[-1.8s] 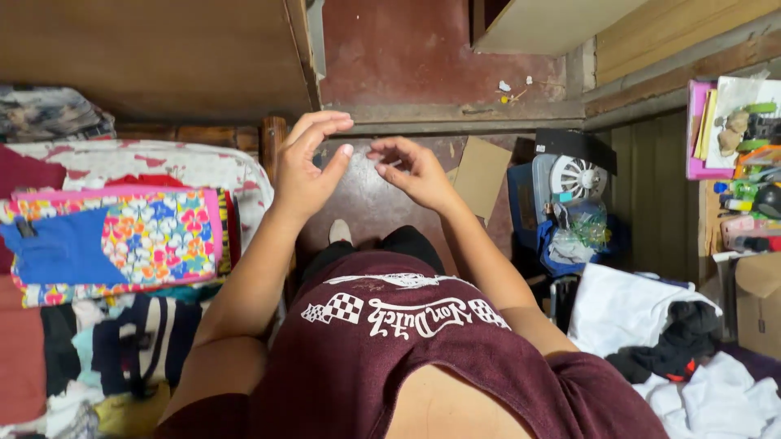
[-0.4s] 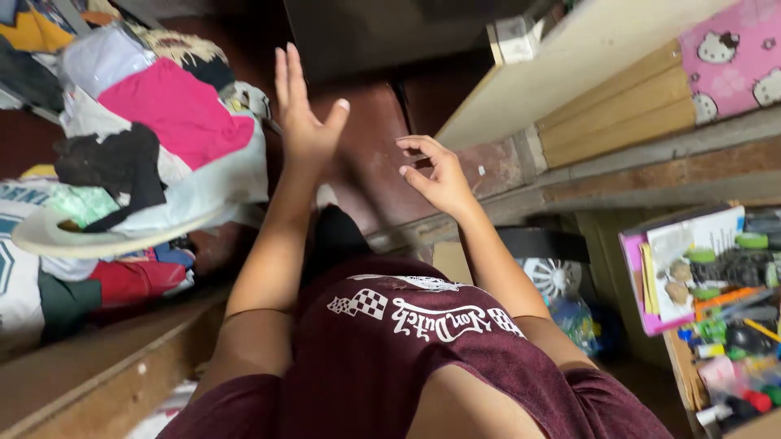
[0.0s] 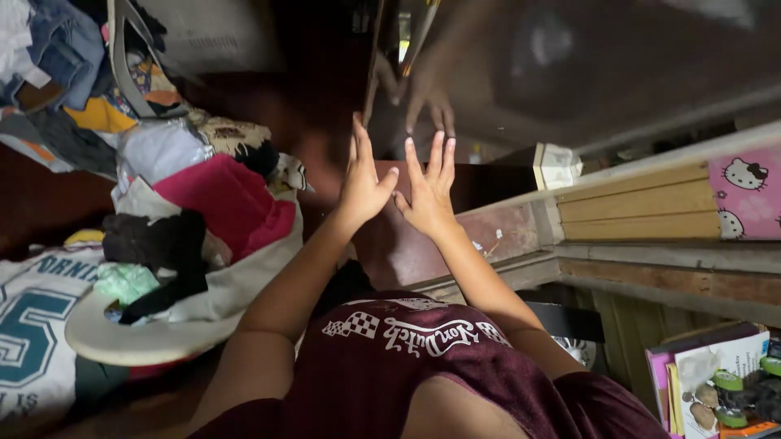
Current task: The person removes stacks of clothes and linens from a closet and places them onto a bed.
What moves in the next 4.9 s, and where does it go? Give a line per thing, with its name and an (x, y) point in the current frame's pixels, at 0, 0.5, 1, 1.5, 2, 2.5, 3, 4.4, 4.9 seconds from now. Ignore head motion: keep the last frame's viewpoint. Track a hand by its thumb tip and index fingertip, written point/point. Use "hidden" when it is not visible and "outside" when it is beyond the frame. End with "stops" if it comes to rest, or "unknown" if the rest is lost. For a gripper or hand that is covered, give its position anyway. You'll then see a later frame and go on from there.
dark glossy wardrobe door with gold handle: (574, 67) (616, 48) (665, 25) (661, 68) stops
tiny metal piece: hidden hidden hidden hidden hidden (330, 221) (341, 209) (611, 99) (672, 310)
left hand: (395, 168)/(352, 115) (435, 9)/outside outside (415, 102)/(398, 75) (351, 217)/(345, 217) (331, 220)/(323, 220) (341, 206)/(339, 207) (610, 94)/(614, 94) (668, 306)/(663, 308)
right hand: (394, 196)/(409, 140) (470, 111)/(488, 54) (500, 85)/(524, 32) (444, 103)/(442, 82) (367, 190)/(367, 187) (348, 210)/(345, 205) (354, 204)/(352, 201) (611, 102)/(619, 100) (682, 313)/(686, 316)

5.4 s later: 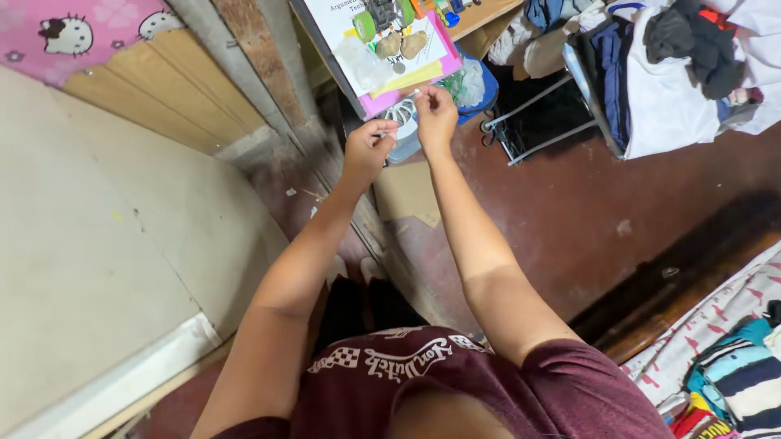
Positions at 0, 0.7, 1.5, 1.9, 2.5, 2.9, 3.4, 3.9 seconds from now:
dark glossy wardrobe door with gold handle: (2, 336) (2, 336) (2, 336) (2, 336) (2, 336) (2, 336) outside outside
tiny metal piece: (414, 94) (397, 63) hidden hidden hidden hidden hidden hidden
left hand: (394, 135)/(397, 125) (373, 122)/(376, 112) (276, 252)/(265, 230) outside outside outside outside outside
right hand: (419, 93)/(421, 90) (404, 66)/(403, 58) (278, 230)/(269, 227) outside outside outside unknown

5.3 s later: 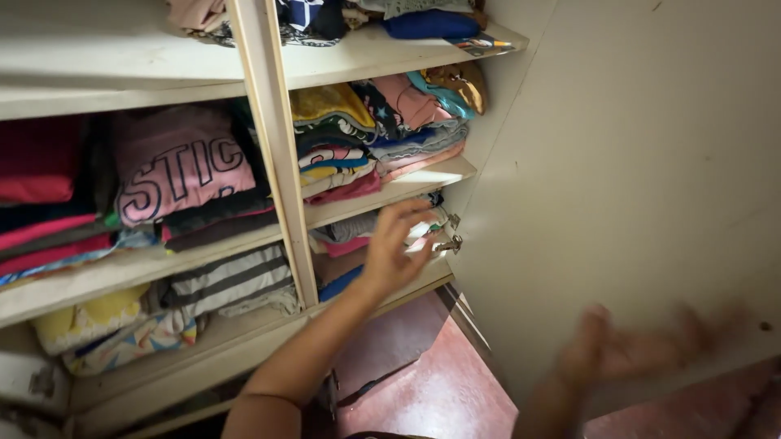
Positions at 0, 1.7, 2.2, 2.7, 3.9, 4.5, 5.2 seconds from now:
dark glossy wardrobe door with gold handle: (635, 195) (559, 86) stops
bundle of cream and peach clothes: (201, 15) outside outside outside (598, 116) (774, 372) outside
left hand: (431, 240)/(430, 216) (334, 95)/(328, 68) outside outside (552, 106)/(554, 87) (714, 366)/(722, 296) outside
right hand: (589, 307)/(657, 297) outside unknown

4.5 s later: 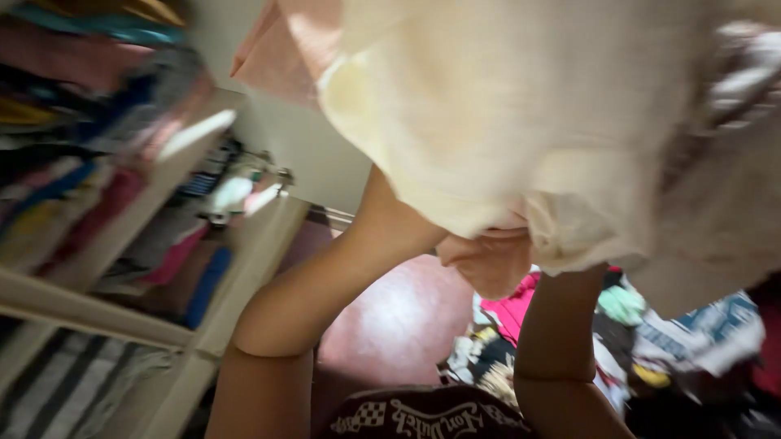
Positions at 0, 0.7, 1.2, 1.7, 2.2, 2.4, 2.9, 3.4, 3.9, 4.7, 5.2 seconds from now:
bundle of cream and peach clothes: (525, 134) (693, 131) (611, 100) (509, 147) (321, 210) (278, 222) (204, 219) (297, 162) (395, 86) (434, 40) (492, 15)
left hand: (485, 164)/(465, 104) (680, 124)/(656, 57) (613, 150)/(571, 104) (561, 253)/(535, 214) (388, 293)/(316, 280) (344, 301)/(266, 293) (266, 292)/(190, 281) (327, 224)/(277, 202) (407, 132)/(385, 111) (425, 59)/(421, 52) (478, 24)/(479, 22)
right hand: (543, 118)/(579, 81) (662, 160)/(700, 126) (598, 152)/(615, 116) (545, 179)/(547, 141) (403, 224)/(392, 185) (375, 234)/(364, 194) (318, 237)/(313, 197) (378, 205)/(382, 171) (444, 134)/(454, 106) (457, 104)/(481, 81) (505, 63)/(524, 44)

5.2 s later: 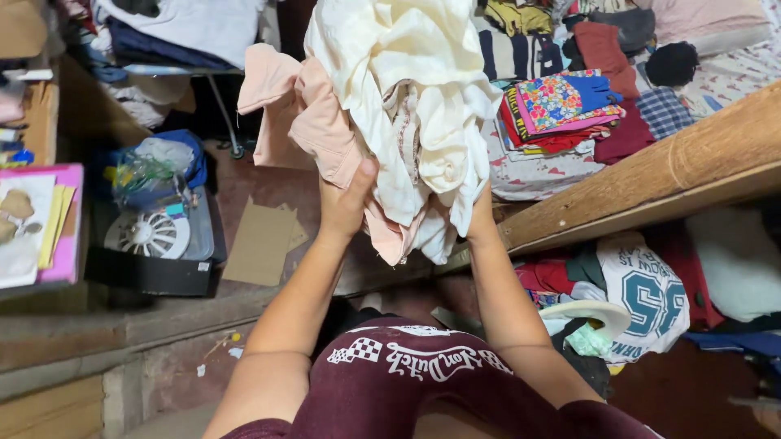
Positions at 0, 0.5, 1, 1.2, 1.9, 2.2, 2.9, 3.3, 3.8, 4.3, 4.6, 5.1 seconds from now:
bundle of cream and peach clothes: (378, 116) (415, 46) outside outside outside outside outside outside outside outside stops
left hand: (370, 169)/(361, 139) (396, 70)/(395, 52) outside outside outside outside outside outside outside outside outside outside
right hand: (432, 197)/(451, 151) (439, 124)/(464, 84) outside outside outside outside outside outside outside outside outside outside

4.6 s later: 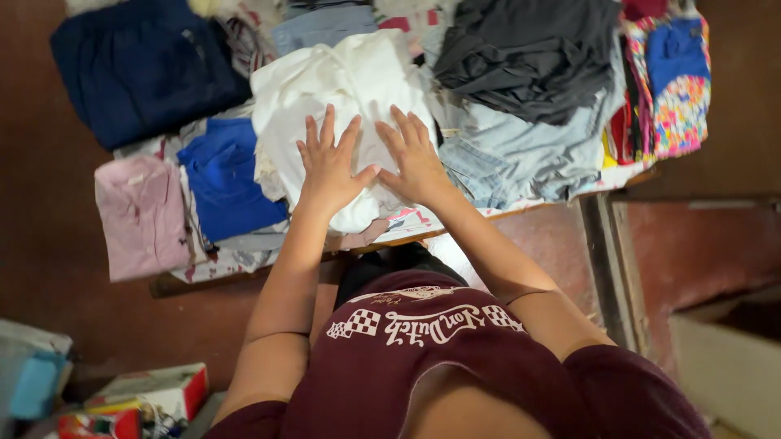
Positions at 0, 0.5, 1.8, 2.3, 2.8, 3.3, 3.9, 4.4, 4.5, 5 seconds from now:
left hand: (376, 173)/(359, 119) (509, 193)/(533, 131) outside outside outside outside outside outside outside outside
right hand: (379, 176)/(377, 124) (531, 171)/(541, 146) outside outside outside outside outside outside outside outside

